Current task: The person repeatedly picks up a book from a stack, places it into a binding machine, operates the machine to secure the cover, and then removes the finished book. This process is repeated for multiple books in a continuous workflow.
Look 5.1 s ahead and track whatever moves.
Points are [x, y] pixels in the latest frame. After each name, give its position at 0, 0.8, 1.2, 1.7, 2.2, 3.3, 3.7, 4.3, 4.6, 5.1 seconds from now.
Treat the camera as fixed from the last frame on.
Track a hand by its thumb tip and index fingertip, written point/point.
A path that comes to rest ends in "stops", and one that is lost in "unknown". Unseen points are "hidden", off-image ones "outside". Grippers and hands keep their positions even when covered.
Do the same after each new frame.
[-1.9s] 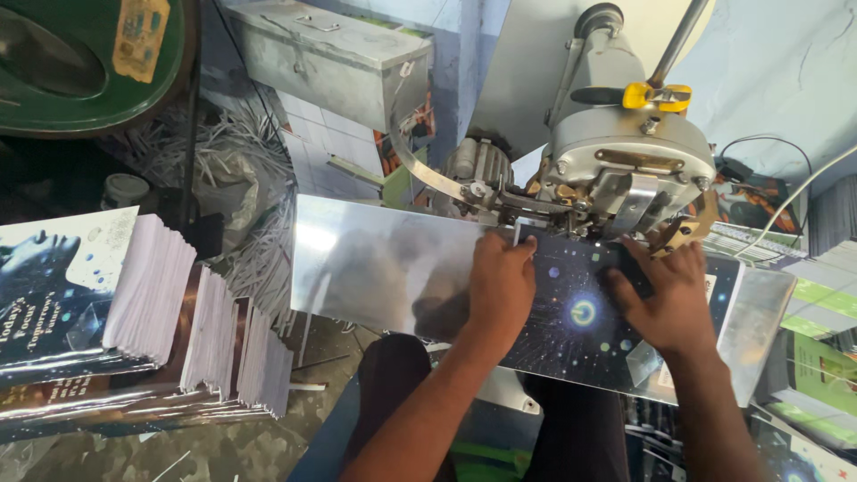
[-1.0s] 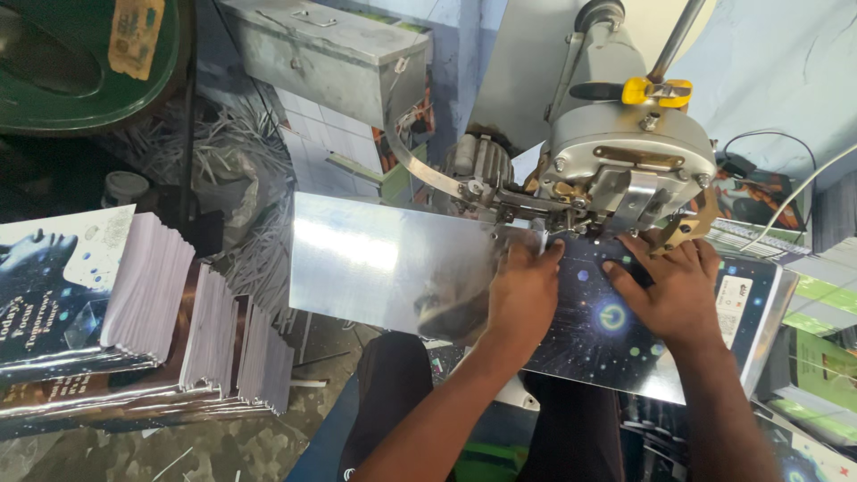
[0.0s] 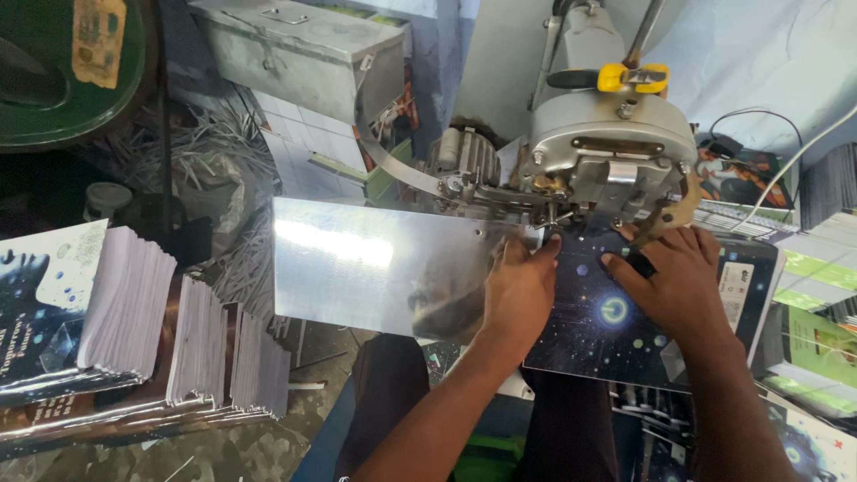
book with blue and white face cover: [645, 311] [677, 319] [765, 326] outside outside [803, 308] [806, 309] [813, 295] [833, 303] outside
left hand: [550, 264]/[559, 241] [603, 320]/[596, 293] [737, 347]/[700, 320] outside [772, 295]/[782, 292] [710, 285]/[705, 290] [708, 280]/[700, 287] [721, 326]/[709, 325] [732, 336]/[706, 327] [679, 323]/[681, 322]
right hand: [608, 265]/[623, 232] [698, 295]/[696, 235] [790, 330]/[808, 275] outside [830, 374]/[834, 318] [795, 398]/[840, 408] [756, 391]/[748, 372] [787, 387]/[785, 361] [803, 401]/[807, 382] outside

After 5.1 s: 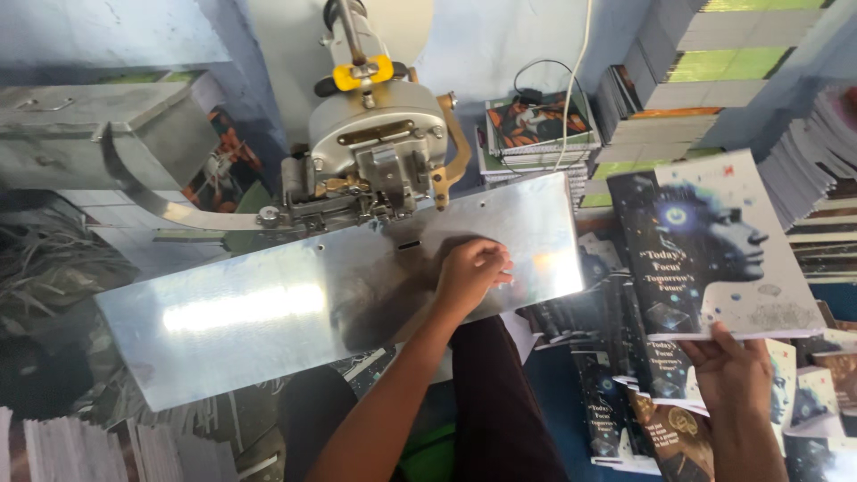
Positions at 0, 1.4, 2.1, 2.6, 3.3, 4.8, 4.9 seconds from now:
book with blue and white face cover: [710, 248] [691, 337] [660, 347] [660, 347] hidden hidden hidden
left hand: [502, 258]/[506, 255] [501, 256]/[505, 254] [416, 277]/[409, 262] [237, 307]/[201, 290] [200, 334]/[186, 297] outside outside
right hand: [719, 328]/[726, 305] [697, 384]/[703, 377] [608, 268]/[628, 235] [380, 296]/[363, 269] [218, 277]/[200, 244] [222, 279]/[209, 252] [223, 280]/[211, 253]

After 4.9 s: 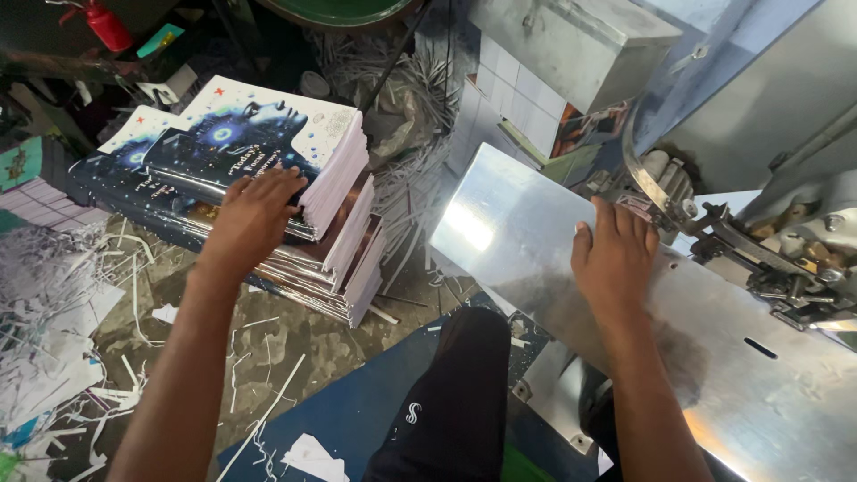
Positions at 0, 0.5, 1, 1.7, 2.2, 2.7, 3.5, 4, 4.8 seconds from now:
book with blue and white face cover: [257, 145] [274, 161] [315, 186] [357, 201] [434, 232] [458, 230] [479, 214] [443, 196] [474, 164]
left hand: [291, 205]/[301, 176] [325, 232]/[332, 205] [375, 262]/[386, 233] [370, 226]/[359, 201] [370, 162]/[373, 150] [392, 161]/[387, 145] [382, 219]/[391, 198] [351, 217]/[354, 192] [371, 126]/[376, 128]
right hand: [580, 226]/[596, 200] [568, 229]/[589, 194] [411, 217]/[388, 228] [437, 249]/[433, 226] [519, 281]/[509, 251] [536, 287]/[527, 258] [557, 283]/[547, 252] [549, 278]/[548, 233] [543, 286]/[539, 261]

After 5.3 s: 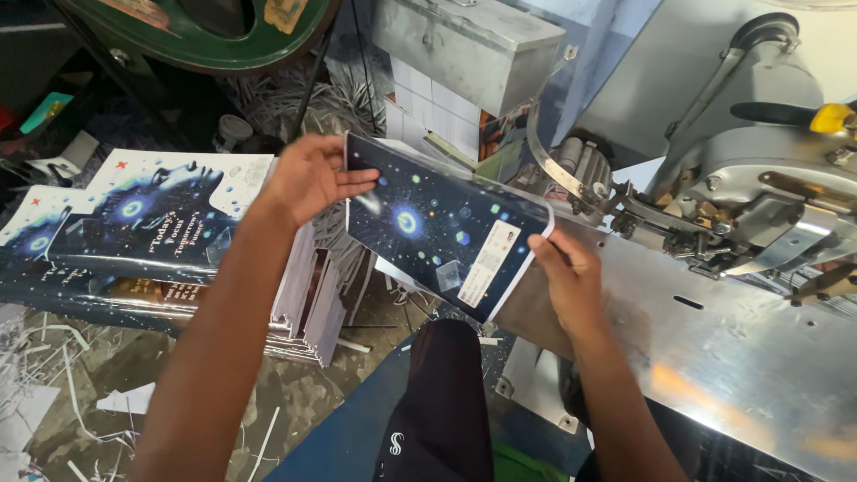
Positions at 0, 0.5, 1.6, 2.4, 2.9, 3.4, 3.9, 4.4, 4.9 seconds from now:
book with blue and white face cover: [445, 230] [465, 245] [485, 260] [540, 282] [580, 302] [597, 308] [596, 307] [596, 308] [643, 328]
left hand: [333, 135]/[355, 146] [392, 175]/[389, 167] [417, 185]/[409, 175] [467, 205]/[475, 174] [507, 219]/[516, 186] [525, 227]/[533, 194] [524, 229]/[530, 195] [523, 228]/[525, 204] [561, 254]/[574, 233]
right hand: [535, 242]/[530, 225] [556, 229]/[549, 234] [582, 236]/[583, 256] [648, 257]/[647, 281] [702, 275]/[704, 291] [721, 292]/[755, 309] [719, 294]/[728, 272] [720, 296]/[727, 273] [772, 317]/[785, 308]

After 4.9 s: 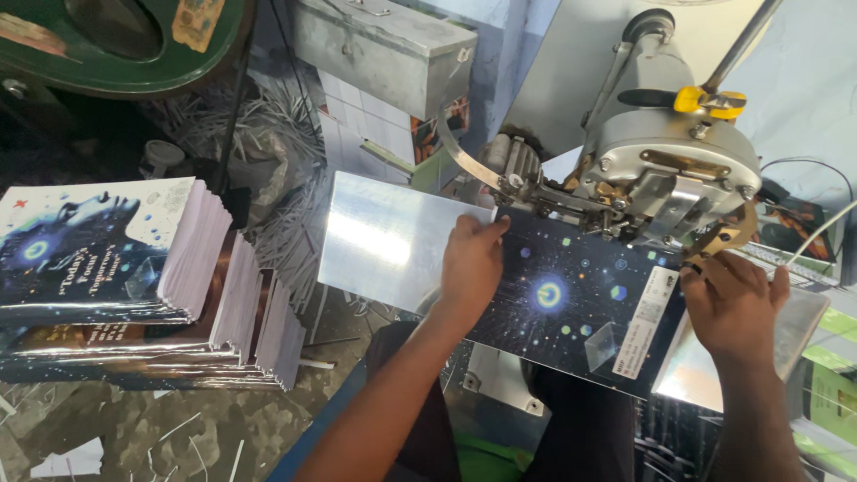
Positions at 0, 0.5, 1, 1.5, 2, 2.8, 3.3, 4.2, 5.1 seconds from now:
book with blue and white face cover: [578, 301] [600, 306] [608, 308] [669, 328] [677, 334] [687, 335] [783, 355] outside [844, 365]
left hand: [497, 240]/[506, 219] [515, 243]/[526, 223] [525, 244]/[536, 227] [574, 278]/[588, 244] [577, 284]/[594, 249] [594, 288]/[607, 250] [748, 377]/[709, 350] outside [721, 309]/[706, 328]
right hand: [687, 278]/[697, 268] [709, 281]/[719, 265] [706, 274]/[712, 265] [638, 272]/[656, 242] [645, 276]/[661, 247] [701, 308]/[707, 256] [787, 347]/[793, 285] outside [722, 399]/[772, 370]

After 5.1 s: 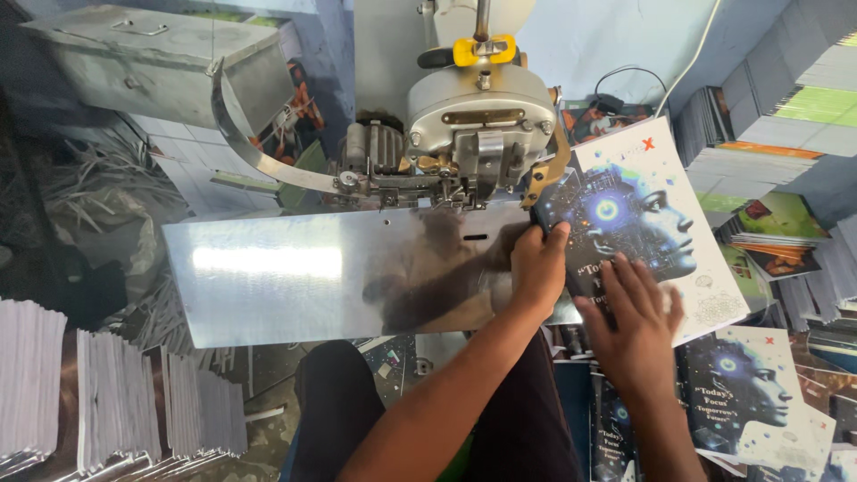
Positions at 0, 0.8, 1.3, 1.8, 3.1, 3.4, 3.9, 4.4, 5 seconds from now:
book with blue and white face cover: [640, 241] [630, 256] [697, 274] [750, 375] [697, 368] hidden hidden hidden hidden
left hand: [564, 225]/[562, 244] [577, 255]/[573, 262] [564, 262]/[554, 260] [492, 277]/[495, 279] [442, 274]/[442, 262] [329, 273]/[311, 247] [231, 304]/[207, 276] outside outside
right hand: [583, 302]/[609, 263] [619, 339]/[621, 320] [679, 356]/[681, 341] [736, 404]/[746, 397] [608, 303]/[616, 284] [435, 295]/[425, 270] [279, 251]/[271, 200] stops

